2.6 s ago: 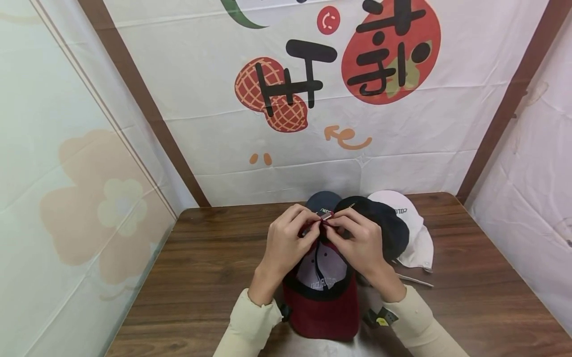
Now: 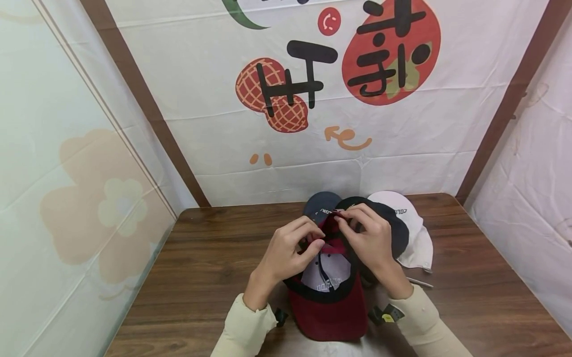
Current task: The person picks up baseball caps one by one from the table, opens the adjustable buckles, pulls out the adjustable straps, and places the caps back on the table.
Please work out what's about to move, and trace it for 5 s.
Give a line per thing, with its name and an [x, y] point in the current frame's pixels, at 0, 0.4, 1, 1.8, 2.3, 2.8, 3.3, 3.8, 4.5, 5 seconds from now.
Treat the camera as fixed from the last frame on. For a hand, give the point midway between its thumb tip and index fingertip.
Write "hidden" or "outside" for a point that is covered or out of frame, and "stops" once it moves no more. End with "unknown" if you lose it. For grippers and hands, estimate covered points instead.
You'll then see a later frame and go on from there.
dark red baseball cap: [326, 281] [327, 282] [328, 282] [314, 278] [295, 268] [284, 262] [281, 249] [284, 225] [291, 202] [295, 196]
left hand: [312, 239] [310, 232] [303, 235] [277, 219] [258, 212] [251, 209] [252, 205] [251, 196] [260, 190] [267, 190]
right hand: [327, 216] [326, 219] [324, 222] [313, 234] [311, 245] [307, 257] [303, 246] [310, 225] [317, 205] [318, 200]

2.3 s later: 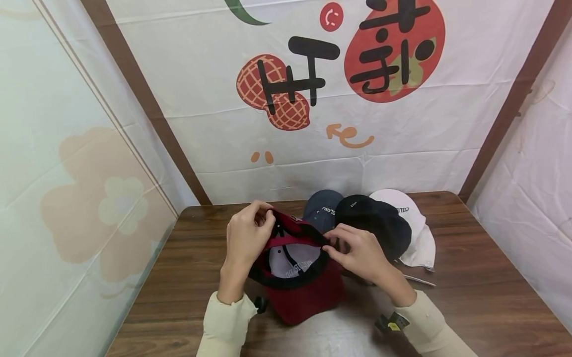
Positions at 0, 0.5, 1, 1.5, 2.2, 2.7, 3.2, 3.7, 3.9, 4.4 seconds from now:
dark red baseball cap: [297, 267] [285, 262] [283, 248] [286, 224] [293, 201] [297, 195] [302, 212] [304, 225] stops
left hand: [260, 211] [253, 208] [253, 204] [252, 196] [261, 189] [269, 189] [281, 212] [300, 239] [303, 247] [304, 252]
right hand: [312, 244] [308, 256] [304, 245] [311, 224] [319, 204] [320, 199] [323, 202] [310, 207] [307, 220] [309, 223]

